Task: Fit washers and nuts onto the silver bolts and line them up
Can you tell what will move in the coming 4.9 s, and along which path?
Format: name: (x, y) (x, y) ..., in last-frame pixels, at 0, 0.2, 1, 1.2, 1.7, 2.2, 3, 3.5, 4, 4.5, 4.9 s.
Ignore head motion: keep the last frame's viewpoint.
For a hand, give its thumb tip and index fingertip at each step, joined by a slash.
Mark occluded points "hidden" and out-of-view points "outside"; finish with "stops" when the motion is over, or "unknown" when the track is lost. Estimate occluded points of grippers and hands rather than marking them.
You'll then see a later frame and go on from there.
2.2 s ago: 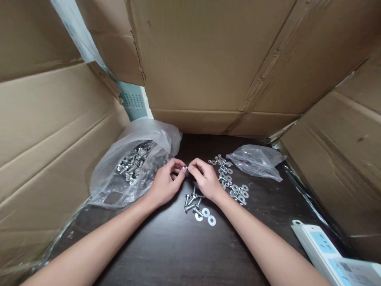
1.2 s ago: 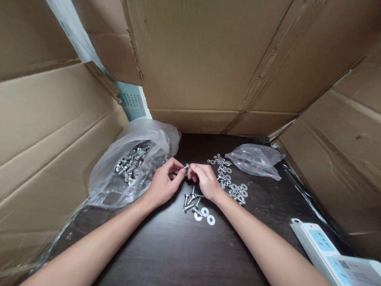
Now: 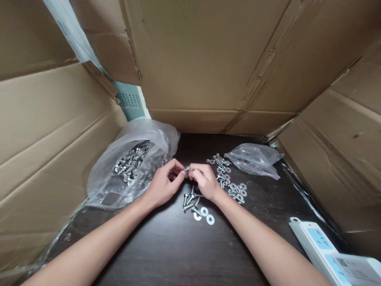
left hand: (186, 172)/(184, 173) (187, 172)/(184, 174) (188, 172)/(184, 170) (188, 174)/(187, 166) (189, 174)/(189, 168) (187, 175)/(186, 167) (186, 172)/(186, 170) (186, 170)/(183, 164) (187, 171)/(185, 168) stops
right hand: (192, 172)/(194, 181) (192, 172)/(197, 180) (190, 166)/(193, 176) (190, 167)/(193, 176) (190, 170)/(191, 176) (189, 170)/(186, 176) (188, 169)/(186, 174) (190, 166)/(188, 171) (189, 166)/(187, 172) stops

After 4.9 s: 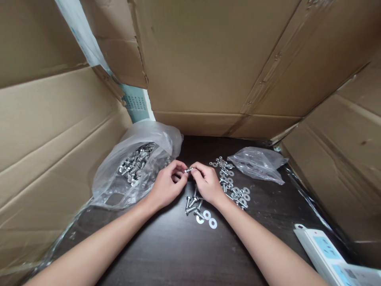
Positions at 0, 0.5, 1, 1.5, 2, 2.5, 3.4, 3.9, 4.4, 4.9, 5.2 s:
right hand: (192, 168)/(189, 176) (191, 171)/(189, 176) (190, 172)/(185, 169) (190, 171)/(187, 169) (190, 172)/(187, 169) (190, 171)/(187, 167) (189, 171)/(194, 175) (190, 171)/(195, 176) (191, 173)/(190, 171) (193, 173)/(189, 171) (191, 170)/(188, 169)

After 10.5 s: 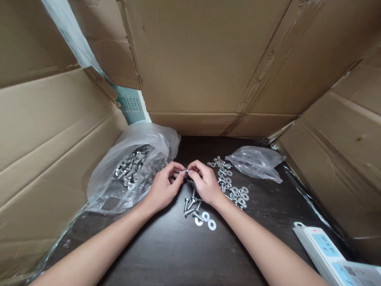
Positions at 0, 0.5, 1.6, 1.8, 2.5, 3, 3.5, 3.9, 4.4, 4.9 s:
right hand: (189, 170)/(189, 174) (187, 168)/(191, 180) (192, 173)/(188, 169) (190, 172)/(186, 172) (191, 169)/(191, 176) (192, 165)/(193, 178) (189, 167)/(190, 179) (192, 169)/(190, 176) (190, 173)/(194, 181) (191, 174)/(191, 179)

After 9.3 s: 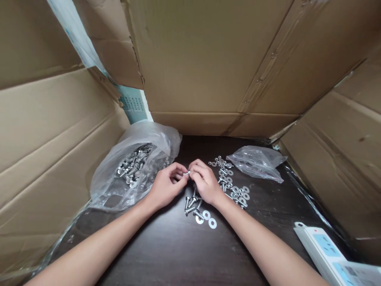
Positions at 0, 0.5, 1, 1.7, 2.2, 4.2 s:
left hand: (189, 176)/(187, 174) (190, 177)/(188, 175) (190, 175)/(188, 174) (190, 177)/(188, 176) (189, 175)/(187, 174) (179, 197)/(178, 175)

